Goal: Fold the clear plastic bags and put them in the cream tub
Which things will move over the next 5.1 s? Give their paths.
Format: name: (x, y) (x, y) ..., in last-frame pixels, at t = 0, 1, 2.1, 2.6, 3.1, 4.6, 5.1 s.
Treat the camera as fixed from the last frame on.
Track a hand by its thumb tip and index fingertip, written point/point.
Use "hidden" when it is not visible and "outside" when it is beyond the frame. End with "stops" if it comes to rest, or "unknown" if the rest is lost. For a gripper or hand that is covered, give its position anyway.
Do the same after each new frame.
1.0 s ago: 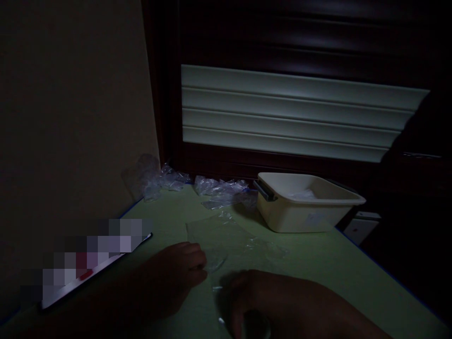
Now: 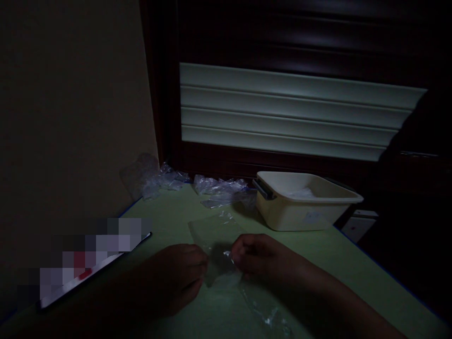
clear plastic bag: (226, 264) (227, 268) (228, 273) (227, 262) (226, 263) (227, 270) (224, 264)
left hand: (198, 276)/(206, 282) (207, 307)/(219, 297) (200, 290)/(206, 292) unknown
right hand: (229, 263)/(233, 264) (233, 264)/(225, 265) (234, 263)/(229, 270) outside (235, 319)/(234, 327) (232, 254)/(229, 262) (244, 316)/(231, 313)

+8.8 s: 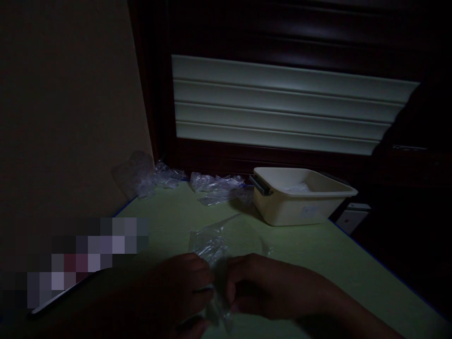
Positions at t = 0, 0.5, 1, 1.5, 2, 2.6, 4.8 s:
clear plastic bag: (222, 254) (221, 252) (224, 251) (223, 253) (224, 250) (226, 252) (231, 269)
right hand: (235, 314)/(233, 319) (241, 288)/(225, 278) (233, 299)/(229, 296) (238, 280)/(231, 264) (239, 288)/(233, 287) (252, 248)/(247, 253) (243, 232)/(250, 234)

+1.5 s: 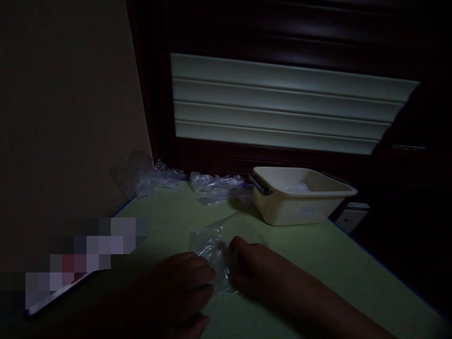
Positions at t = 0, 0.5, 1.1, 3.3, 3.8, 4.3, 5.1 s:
clear plastic bag: (222, 252) (223, 250) (225, 251) (230, 268) (236, 267) (227, 274) (236, 269)
left hand: (197, 314)/(205, 312) (206, 313)/(214, 296) (199, 276)/(206, 270) (197, 242)/(197, 245) (189, 244)/(201, 248) (193, 248)/(207, 252) (191, 251)/(204, 261)
right hand: (237, 280)/(230, 264) (239, 288)/(232, 287) (251, 248)/(247, 253) (242, 231)/(249, 234) (254, 228)/(243, 226) (224, 248)/(206, 247) (246, 234)/(242, 234)

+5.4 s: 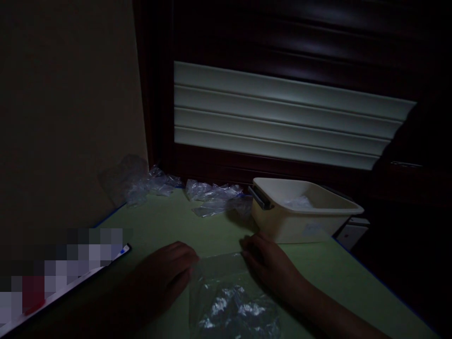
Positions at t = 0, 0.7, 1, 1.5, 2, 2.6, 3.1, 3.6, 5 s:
clear plastic bag: (232, 297) (229, 296) (227, 293) (226, 297) (228, 306) (231, 308) (214, 314) (230, 310) (226, 298)
left hand: (185, 266)/(200, 269) (194, 277)/(197, 269) (190, 266)/(191, 279) (189, 266)/(191, 278) (187, 279)/(196, 293) (190, 301)/(202, 310) (198, 299)/(201, 309) (196, 299)/(200, 302) (189, 292)/(198, 296)
right hand: (247, 251)/(244, 253) (253, 242)/(254, 252) (245, 249)/(245, 240) (245, 260)/(249, 263) (256, 267)/(248, 274) (263, 269)/(256, 278) (224, 312)/(203, 295) (264, 278)/(250, 282) (254, 282)/(250, 283)

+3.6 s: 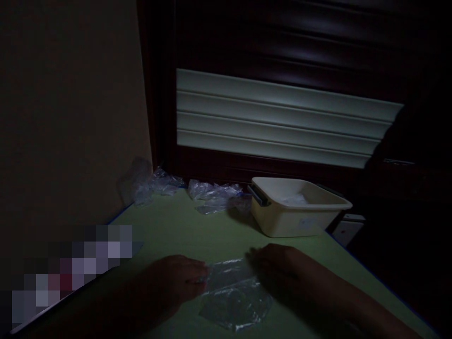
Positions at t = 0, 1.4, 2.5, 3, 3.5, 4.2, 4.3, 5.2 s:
clear plastic bag: (233, 293) (229, 284) (221, 276) (226, 270) (224, 272) (222, 272) stops
left hand: (203, 284)/(207, 288) (197, 279)/(204, 282) (188, 300)/(209, 300) (210, 324)/(210, 299) (203, 318)/(210, 299) (192, 289)/(219, 286) (193, 291)/(216, 294) (205, 292)/(217, 298)
right hand: (262, 266)/(250, 270) (253, 271)/(250, 271) (237, 318)/(220, 277) (227, 308)/(214, 278) (250, 269)/(240, 248) (237, 290)/(228, 293) (237, 289)/(228, 289) (236, 285)/(229, 298)

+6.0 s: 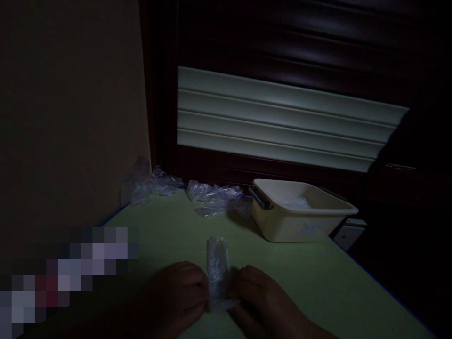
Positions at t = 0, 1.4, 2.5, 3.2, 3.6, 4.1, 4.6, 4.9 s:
clear plastic bag: (218, 275) (216, 275) (217, 273) (220, 281) (221, 280) (222, 280) (210, 278) (206, 279)
left hand: (204, 292)/(210, 307) (203, 290)/(212, 302) (201, 290)/(213, 301) (199, 289)/(210, 298) (201, 291)/(212, 299) (199, 284)/(207, 290) (192, 274)/(206, 268) (191, 271)/(205, 261)
right hand: (230, 303)/(224, 308) (232, 298)/(219, 303) (232, 292)/(225, 300) (235, 309)/(222, 291) (228, 310)/(223, 302) (228, 290)/(227, 299) (236, 281)/(225, 280) (223, 316)/(207, 289)

